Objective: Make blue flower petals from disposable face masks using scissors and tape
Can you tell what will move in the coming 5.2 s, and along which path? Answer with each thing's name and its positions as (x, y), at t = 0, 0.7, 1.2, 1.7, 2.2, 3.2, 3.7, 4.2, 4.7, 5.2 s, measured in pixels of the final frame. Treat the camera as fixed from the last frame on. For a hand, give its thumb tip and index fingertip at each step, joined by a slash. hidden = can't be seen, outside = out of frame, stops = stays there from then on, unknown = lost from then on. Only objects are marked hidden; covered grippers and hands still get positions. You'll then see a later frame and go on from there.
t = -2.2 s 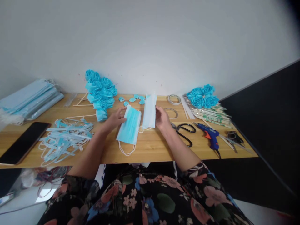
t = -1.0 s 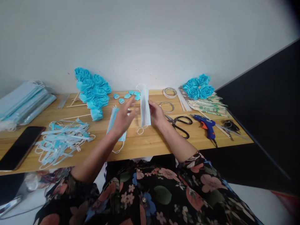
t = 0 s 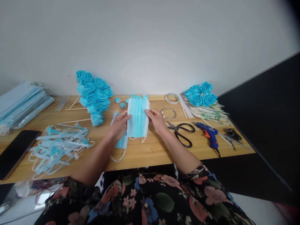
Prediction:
pale blue face mask with white backing: (138, 117) (139, 119) (138, 117) (137, 121) (144, 122) (138, 118) (137, 119) (142, 129) (139, 112) (140, 114)
left hand: (133, 115)/(134, 111) (140, 119)/(138, 111) (138, 118)/(137, 115) (134, 113)/(135, 117) (142, 124)/(142, 124) (131, 112)/(129, 120) (130, 111)/(129, 120) (142, 124)/(137, 129) (128, 110)/(127, 111) (125, 110)/(121, 119)
right hand: (145, 110)/(148, 117) (146, 113)/(137, 112) (151, 106)/(147, 110) (146, 110)/(149, 118) (153, 106)/(155, 112) (148, 109)/(150, 120) (149, 109)/(147, 119) (149, 113)/(148, 112) (156, 104)/(155, 108) (157, 104)/(160, 113)

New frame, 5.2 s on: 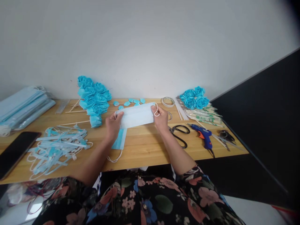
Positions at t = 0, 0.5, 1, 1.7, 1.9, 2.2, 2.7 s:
pale blue face mask with white backing: (136, 116) (135, 128) (135, 126) (134, 124) (135, 128) (135, 136) (135, 137)
left hand: (123, 112)/(119, 121) (124, 114)/(133, 114) (136, 125)/(135, 122) (135, 123)/(135, 120) (136, 122)/(134, 125) (97, 119)/(99, 118) (23, 156)/outside
right hand: (152, 106)/(156, 114) (146, 110)/(151, 117) (152, 103)/(143, 113) (141, 114)/(142, 120) (138, 117)/(139, 117) (137, 124)/(135, 120) (136, 123)/(135, 121)

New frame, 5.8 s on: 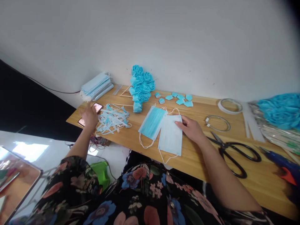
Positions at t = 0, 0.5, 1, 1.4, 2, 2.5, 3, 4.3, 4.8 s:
pale blue face mask with white backing: (171, 135) (171, 135) (171, 135) (171, 135) (171, 135) (171, 135) (171, 135) (176, 127) (178, 118)
left hand: (94, 107)/(92, 101) (176, 109)/(183, 102) (180, 113)/(186, 108) (181, 114)/(187, 110) (181, 115)/(185, 112) (181, 115)/(185, 114) (181, 116)/(185, 114) (182, 113)/(178, 96) (182, 118)/(176, 121)
right hand: (176, 122)/(175, 121) (176, 121)/(176, 121) (176, 121)/(179, 127) (175, 121)/(181, 127) (175, 121)/(181, 127) (175, 121)/(182, 127) (175, 121)/(182, 128) (191, 116)/(190, 121) (192, 112)/(190, 111)

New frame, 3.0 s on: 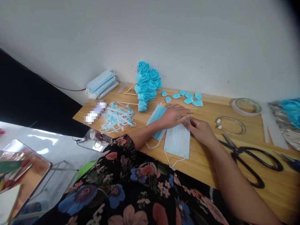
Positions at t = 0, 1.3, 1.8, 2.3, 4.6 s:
pale blue face mask with white backing: (178, 138) (188, 128) (191, 118) (185, 127) (181, 114)
left hand: (190, 116)/(194, 114) (191, 113)/(188, 94) (191, 118)/(184, 121) (191, 126)/(185, 125) (183, 101)/(183, 106)
right hand: (183, 121)/(191, 129) (201, 117)/(200, 122) (203, 113)/(201, 111) (205, 113)/(204, 114) (198, 115)/(194, 116)

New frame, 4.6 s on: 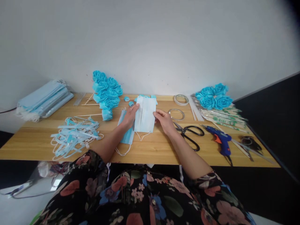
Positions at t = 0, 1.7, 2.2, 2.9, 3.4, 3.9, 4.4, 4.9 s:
pale blue face mask with white backing: (145, 114) (143, 127) (143, 127) (143, 127) (147, 121) (153, 111) (150, 104) (151, 106)

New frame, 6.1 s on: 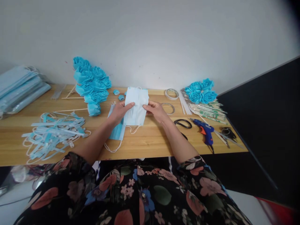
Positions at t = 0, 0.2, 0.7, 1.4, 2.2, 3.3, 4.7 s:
pale blue face mask with white backing: (136, 106) (136, 108) (136, 108) (140, 113) (139, 111) (130, 120) (138, 119)
left hand: (136, 103)/(135, 104) (135, 102)/(134, 104) (138, 106)/(135, 102) (139, 107)/(139, 108) (141, 109)/(139, 109) unknown
right hand: (143, 106)/(142, 106) (143, 106)/(143, 107) (142, 107)/(141, 108) (143, 106)/(142, 104) (142, 106)/(140, 103) (135, 114)/(141, 116) (138, 112)/(138, 114)

